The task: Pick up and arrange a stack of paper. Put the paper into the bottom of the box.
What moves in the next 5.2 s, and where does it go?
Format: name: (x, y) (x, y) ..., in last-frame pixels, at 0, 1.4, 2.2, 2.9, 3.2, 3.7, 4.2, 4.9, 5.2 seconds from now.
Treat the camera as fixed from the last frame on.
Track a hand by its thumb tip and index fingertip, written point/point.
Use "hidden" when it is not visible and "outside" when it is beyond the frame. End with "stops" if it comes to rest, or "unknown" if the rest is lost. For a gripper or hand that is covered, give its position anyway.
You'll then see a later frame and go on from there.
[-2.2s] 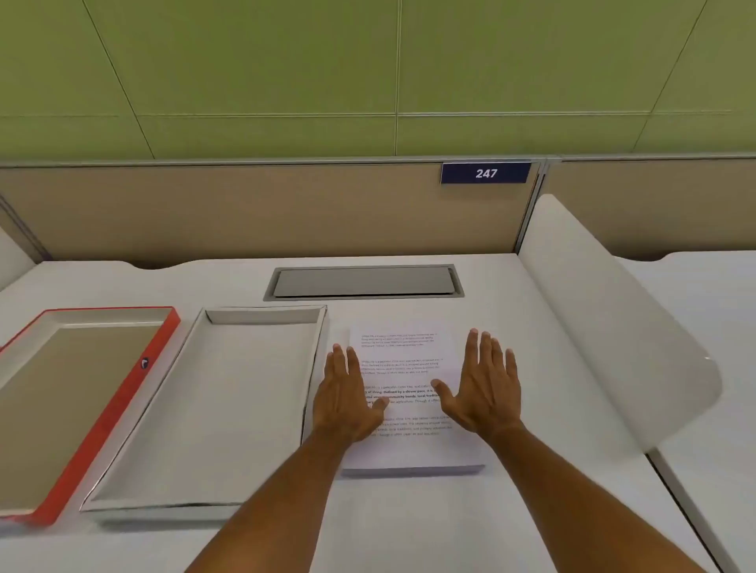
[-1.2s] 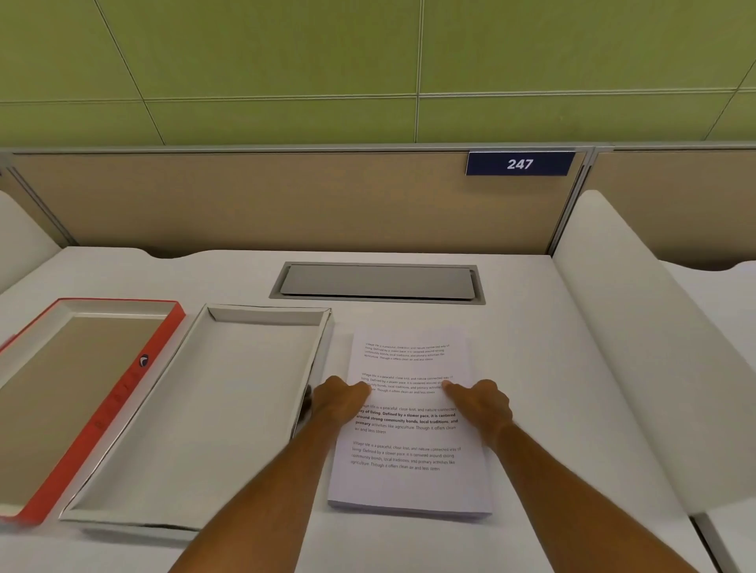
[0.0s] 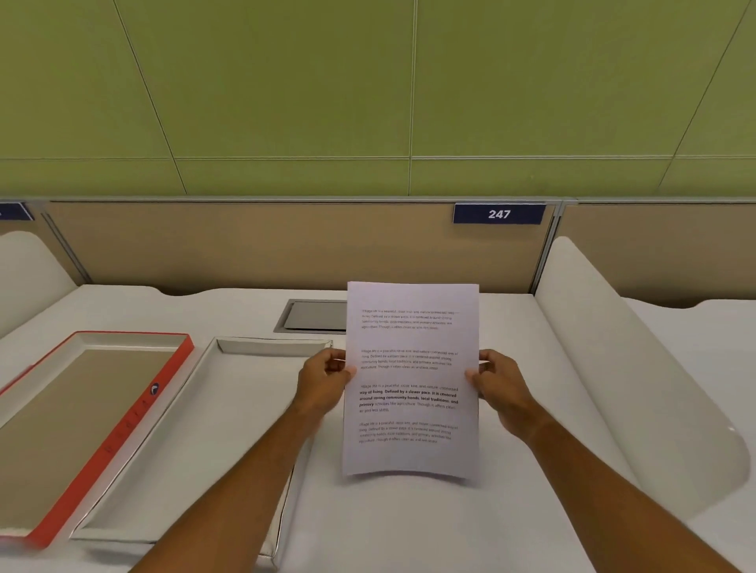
stack of printed paper: (412, 379) (417, 377) (417, 373) (417, 372) (416, 372) (364, 351) (253, 396) (233, 427) (233, 429)
left hand: (350, 367)/(350, 361) (339, 272)/(362, 299) (346, 347)/(346, 337) (352, 359)/(347, 345) (354, 363)/(348, 352) (287, 330)/(287, 322) (204, 370)/(189, 361) (202, 391)/(189, 389) (202, 394)/(192, 390)
right hand: (470, 371)/(463, 362) (491, 281)/(472, 314) (478, 357)/(476, 344) (475, 368)/(474, 354) (474, 369)/(474, 359) (425, 326)/(416, 323) (314, 368)/(315, 374) (287, 394)/(288, 397) (283, 398)/(289, 397)

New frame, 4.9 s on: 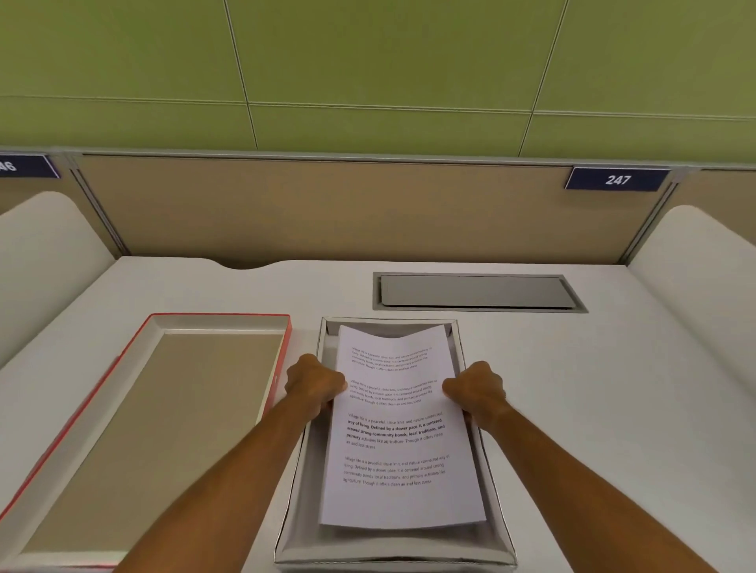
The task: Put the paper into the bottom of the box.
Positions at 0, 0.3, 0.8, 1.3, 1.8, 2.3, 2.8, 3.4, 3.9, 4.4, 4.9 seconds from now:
left hand: (345, 381)/(330, 380) (343, 385)/(333, 381) (362, 344)/(332, 365) (387, 471)/(336, 392) (351, 523)/(343, 422) (369, 526)/(336, 420) (335, 367)/(350, 390) (327, 360)/(353, 380) (328, 361)/(353, 379) (318, 361)/(347, 380) (326, 355)/(350, 367)
right hand: (446, 382)/(455, 386) (439, 386)/(450, 386) (424, 393)/(433, 403) (406, 481)/(438, 403) (433, 531)/(433, 424) (428, 535)/(439, 420) (418, 394)/(418, 414) (427, 392)/(421, 413) (424, 392)/(422, 413) (425, 393)/(422, 415) (451, 360)/(430, 383)

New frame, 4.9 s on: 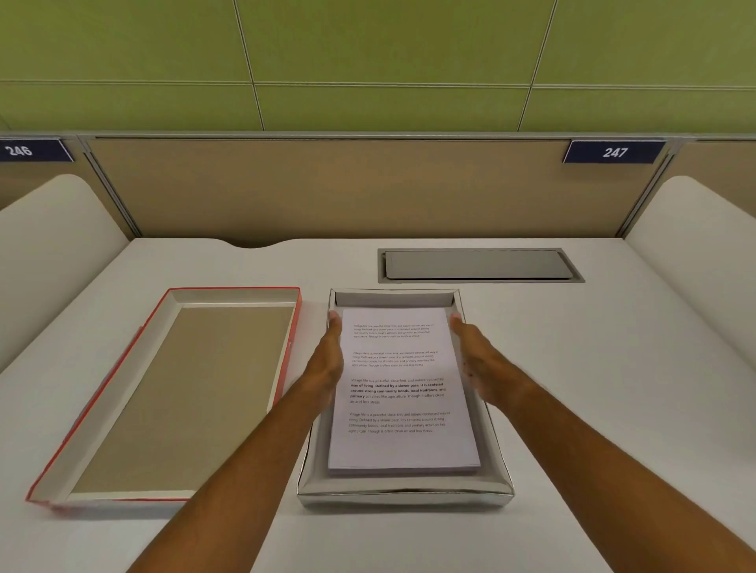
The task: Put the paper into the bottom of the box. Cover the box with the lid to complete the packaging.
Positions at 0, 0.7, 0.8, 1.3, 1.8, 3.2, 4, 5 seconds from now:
red box lid: (195, 388) (195, 388) (195, 388) (195, 388) (190, 391) (316, 318) (406, 371) (402, 385)
left hand: (338, 315)/(359, 330) (400, 345)/(352, 282) (401, 353)/(352, 286) (337, 394)/(286, 329) (279, 406)/(270, 390) (187, 275)/(209, 270) (320, 366)/(314, 378) (321, 366)/(315, 367)
right hand: (453, 319)/(434, 340) (418, 350)/(450, 292) (413, 359)/(447, 295) (354, 398)/(396, 316) (296, 386)/(345, 323) (380, 336)/(371, 345) (484, 363)/(479, 360) (479, 365)/(480, 370)

